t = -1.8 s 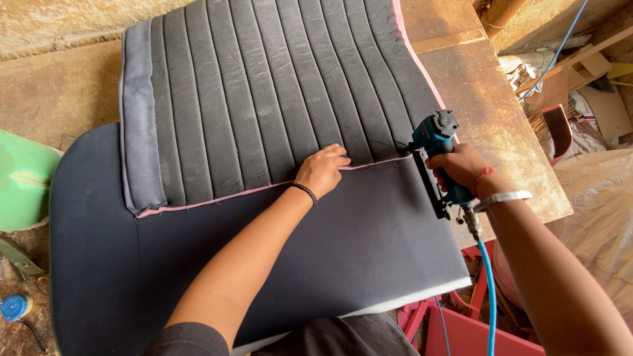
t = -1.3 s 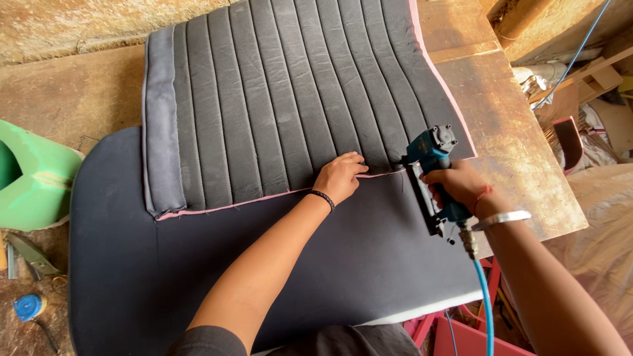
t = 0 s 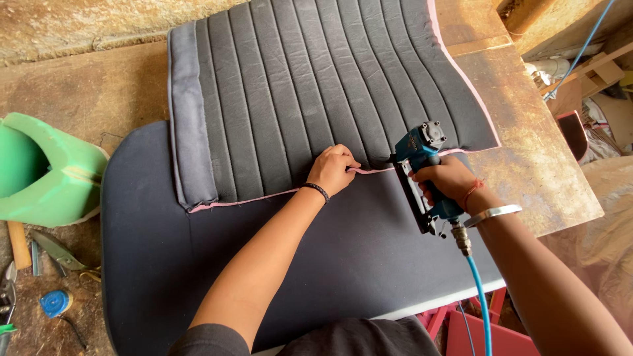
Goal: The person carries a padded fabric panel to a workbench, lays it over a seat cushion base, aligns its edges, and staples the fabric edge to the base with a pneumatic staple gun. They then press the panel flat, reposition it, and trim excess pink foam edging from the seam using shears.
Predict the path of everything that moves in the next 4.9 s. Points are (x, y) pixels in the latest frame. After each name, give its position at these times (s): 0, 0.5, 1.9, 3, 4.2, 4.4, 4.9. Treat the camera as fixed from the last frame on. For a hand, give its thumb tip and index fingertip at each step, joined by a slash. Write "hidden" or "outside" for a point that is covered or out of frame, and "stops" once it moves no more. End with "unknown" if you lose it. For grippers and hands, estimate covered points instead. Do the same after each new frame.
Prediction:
blue pneumatic staple gun: (425, 178) (402, 180) (366, 186) (341, 195) (266, 224) (256, 224) (327, 240)
ribbed gray padded fabric panel: (321, 99) (324, 103) (328, 103) (336, 99) (327, 112) (327, 111) (321, 103)
left hand: (352, 171)/(356, 167) (353, 171)/(359, 166) (285, 190)/(300, 179) (290, 188)/(300, 183) (239, 173)/(247, 171) (230, 169)/(245, 171) (254, 196)/(249, 157)
right hand: (413, 176)/(416, 180) (392, 181)/(399, 187) (350, 187)/(359, 194) (329, 193)/(336, 196) (258, 223)/(266, 236) (245, 226)/(251, 236) (312, 237)/(314, 230)

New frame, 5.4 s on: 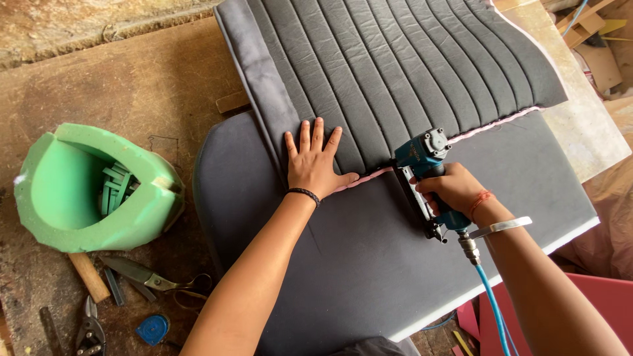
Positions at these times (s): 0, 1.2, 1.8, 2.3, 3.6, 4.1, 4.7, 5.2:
blue pneumatic staple gun: (431, 184) (463, 182) (433, 171) (428, 168) (425, 173) (425, 177) (517, 167) (519, 171)
ribbed gray padded fabric panel: (386, 79) (393, 62) stops
left hand: (356, 179)/(337, 126) (396, 184)/(389, 167) (393, 176)/(391, 168) (287, 192)/(277, 172) (348, 232)/(350, 219) (391, 219)/(384, 186) (372, 186)/(346, 165) (447, 156)/(425, 138)
right hand: (420, 187)/(414, 187) (450, 185)/(443, 184) (421, 174)/(429, 180) (417, 176)/(418, 177) (410, 181)/(422, 189) (412, 187)/(421, 188) (523, 186)/(519, 168) (525, 188)/(519, 176)

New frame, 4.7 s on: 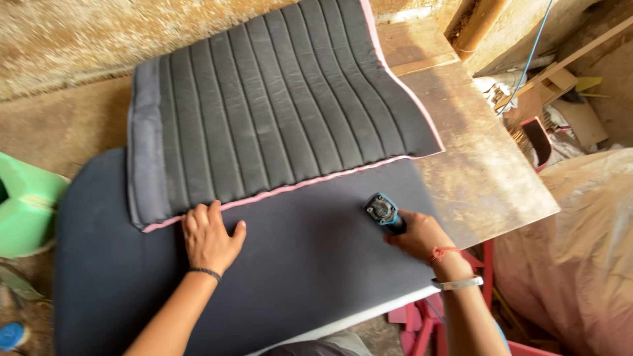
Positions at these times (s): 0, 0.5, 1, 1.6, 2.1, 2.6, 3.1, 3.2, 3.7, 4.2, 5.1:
blue pneumatic staple gun: (391, 218) (394, 221) (432, 161) (433, 170) stops
left hand: (242, 225)/(217, 203) (326, 201)/(304, 183) (323, 192)/(311, 175) (330, 202)/(308, 184) (330, 202)/(307, 184) (331, 201)/(308, 184) (329, 209)/(308, 190) (316, 221)/(293, 203) (192, 242)/(151, 238) (181, 210)/(137, 200) (228, 195)/(197, 178)
right hand: (386, 236)/(390, 218) (388, 239)/(390, 227) (429, 179)/(434, 166) (427, 149)/(423, 147) unknown

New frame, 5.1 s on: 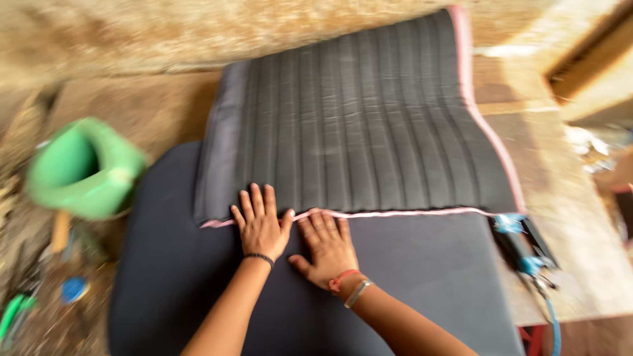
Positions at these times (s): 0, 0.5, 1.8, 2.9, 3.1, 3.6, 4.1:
ribbed gray padded fabric panel: (351, 133) (351, 133) (369, 134) (420, 240) (404, 264) (420, 312) (390, 296)
left hand: (285, 210)/(260, 186) (315, 213)/(291, 188) (238, 120)/(235, 128) (162, 328)/(188, 302) outside outside outside
right hand: (295, 258)/(308, 214) (444, 177)/(468, 164) (269, 225)/(280, 195) outside outside outside outside

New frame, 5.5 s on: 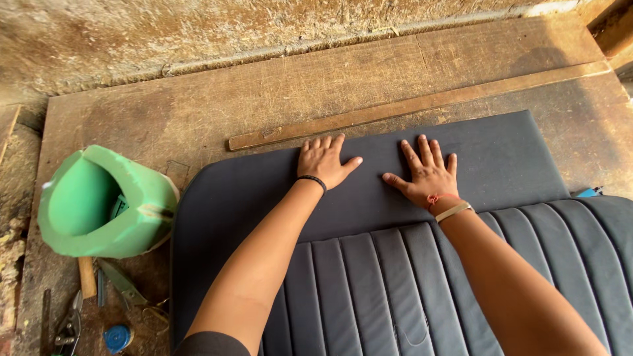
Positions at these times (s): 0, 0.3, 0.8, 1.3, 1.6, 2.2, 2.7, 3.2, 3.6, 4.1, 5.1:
large metal shears: (133, 295) (133, 295) (133, 295) (133, 295) (133, 295) (133, 295) (133, 295) (133, 295) (124, 277) (138, 319) outside
left hand: (358, 161)/(338, 133) (367, 164)/(348, 132) (399, 216)/(390, 184) (536, 325)/(518, 271) (380, 300)/(338, 277) (384, 313)/(372, 304) (249, 334)/(256, 334) (147, 332)/(153, 328) (158, 274)/(133, 274) (165, 318)/(159, 305) (371, 306)/(365, 308)
right hand: (384, 177)/(406, 140) (384, 165)/(406, 128) (410, 198)/(411, 158) (482, 203)/(493, 168) (471, 199)/(483, 167) (410, 234)/(423, 192) (377, 266)/(376, 222) (250, 329)/(239, 277) (216, 332)/(208, 285) (222, 339)/(218, 295) outside

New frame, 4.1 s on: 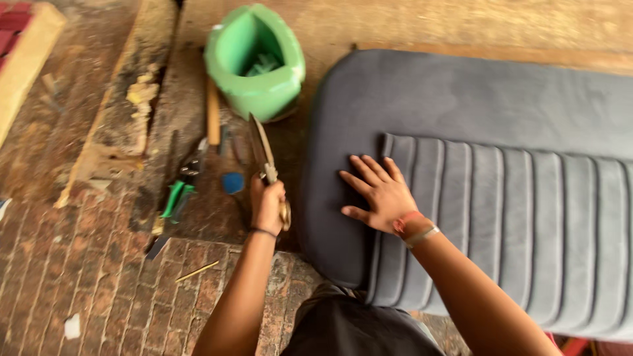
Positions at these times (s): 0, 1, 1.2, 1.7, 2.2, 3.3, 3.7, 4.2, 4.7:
ribbed gray padded fabric panel: (509, 232) (509, 232) (509, 232) (509, 232) (509, 232) (509, 232) (509, 232) (534, 254) (511, 246)
large metal shears: (269, 173) (520, 333) (524, 327) (525, 325) (460, 299) (280, 192) (279, 212) stops
left hand: (282, 183)/(276, 173) (476, 222)/(468, 223) (474, 221)/(468, 222) (474, 220)/(468, 220) (310, 221)/(304, 211) (282, 199)/(271, 187) (358, 260)/(348, 261) (380, 264)/(367, 273) (383, 274)/(356, 276)
right hand: (345, 206)/(345, 171) (505, 343)/outside (503, 328)/(480, 343) (496, 319)/(485, 336) (436, 315)/(444, 329) (408, 228)/(425, 203) (378, 246)/(384, 206) (374, 243)/(377, 202) (378, 192)/(379, 154)

